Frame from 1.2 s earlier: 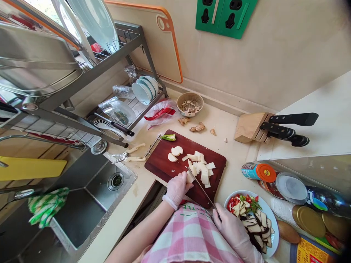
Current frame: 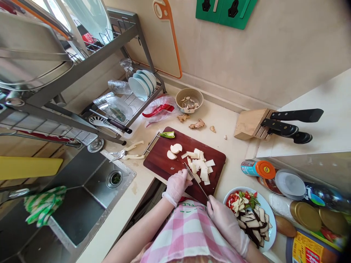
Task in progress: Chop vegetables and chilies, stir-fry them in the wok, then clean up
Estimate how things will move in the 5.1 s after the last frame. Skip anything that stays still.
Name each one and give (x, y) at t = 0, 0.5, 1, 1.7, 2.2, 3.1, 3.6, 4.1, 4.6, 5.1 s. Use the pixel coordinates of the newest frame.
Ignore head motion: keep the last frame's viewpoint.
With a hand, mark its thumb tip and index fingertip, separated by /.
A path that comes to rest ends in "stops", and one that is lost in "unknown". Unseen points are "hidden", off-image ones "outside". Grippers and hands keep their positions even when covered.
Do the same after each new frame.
steel cleaver with black handle: (199, 184) (200, 188) (200, 188) (200, 189) (199, 189) (200, 190) (200, 191) (198, 191) (201, 195) (200, 194)
left hand: (191, 183)/(185, 175) (188, 183)/(184, 178) (189, 182)/(184, 176) (188, 184)/(182, 179) (188, 182)/(183, 178) (187, 183)/(182, 179) (186, 182)/(182, 179) (186, 182)/(182, 178) stops
right hand: (211, 204)/(208, 206) (213, 208)/(210, 209) (216, 213)/(213, 215) (215, 211)/(211, 212) (215, 213)/(211, 215) (214, 210)/(212, 212) (215, 212)/(212, 215) (212, 207)/(209, 211) (214, 212)/(212, 215) (214, 212)/(211, 214)

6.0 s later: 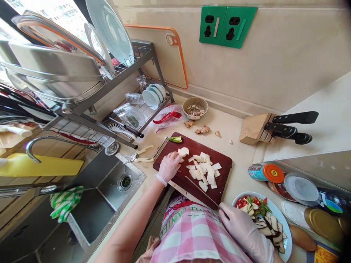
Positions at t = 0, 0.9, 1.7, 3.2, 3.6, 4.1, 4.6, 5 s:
steel cleaver with black handle: (204, 193) (200, 188) (197, 185) (199, 186) stops
white mushroom chunk: (179, 159) (183, 174) (186, 175) (189, 176) stops
left hand: (178, 164)/(181, 159) (183, 181)/(179, 174) (185, 181)/(180, 176) (189, 183)/(183, 176) stops
right hand: (222, 209)/(218, 211) (212, 208)/(208, 205) (207, 203)/(204, 205) (212, 207)/(209, 210) (213, 209)/(209, 210) (208, 203)/(206, 207) (212, 207)/(209, 208) (212, 209)/(210, 210)

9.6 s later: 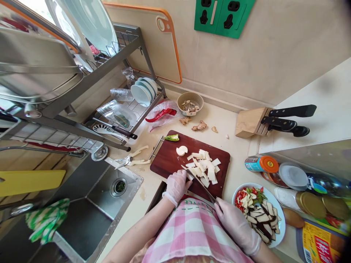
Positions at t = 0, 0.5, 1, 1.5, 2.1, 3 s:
steel cleaver with black handle: (203, 187) (203, 189) (203, 188) (199, 187) (212, 184) (235, 162)
left hand: (190, 181)/(184, 176) (188, 182)/(183, 177) (188, 181)/(183, 177) (189, 181)/(183, 177) (188, 175)/(184, 171) (183, 167)/(183, 162)
right hand: (216, 203)/(214, 206) (219, 207)/(217, 210) (218, 207)/(216, 211) (213, 204)/(211, 209) (228, 201)/(223, 196) (240, 184)/(239, 175)

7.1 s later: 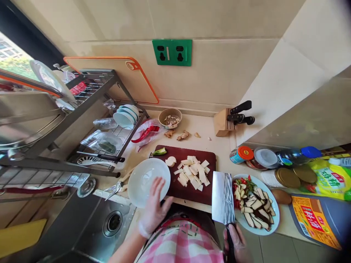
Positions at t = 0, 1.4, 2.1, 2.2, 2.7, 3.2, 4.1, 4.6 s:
steel cleaver with black handle: hidden (211, 205) (178, 193) (185, 192) (223, 183) (209, 175) (176, 177) (197, 170)
pile of white mushroom slices: (193, 172) (196, 171) (190, 168) (190, 168) (197, 165) (196, 163) (165, 167) (149, 178)
left hand: (169, 196)/(164, 180) (208, 186)/(206, 176) (156, 178)/(154, 172) (156, 178)/(155, 173) (198, 166)/(194, 154) (205, 166)/(201, 156) (169, 167)/(166, 159) (168, 179)/(167, 170)

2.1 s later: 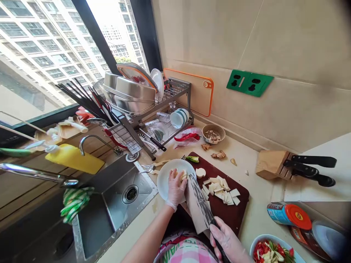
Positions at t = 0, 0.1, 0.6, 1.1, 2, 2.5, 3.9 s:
steel cleaver with black handle: (200, 207) (207, 210) (251, 230) (237, 210) (205, 190) (226, 196) (207, 203)
pile of white mushroom slices: (219, 190) (219, 190) (225, 191) (225, 189) (196, 174) (177, 176) (177, 176)
left hand: (183, 180)/(183, 173) (183, 180)/(184, 175) (227, 193)/(226, 178) (234, 198)/(233, 185) (202, 177)/(201, 168) (195, 187)/(198, 179) (208, 185)/(206, 174)
right hand: (210, 222)/(209, 228) (221, 231)/(220, 238) (255, 258)/outside (240, 230)/(235, 236) (210, 204)/(210, 211) (230, 220)/(230, 229) (209, 215)/(208, 221)

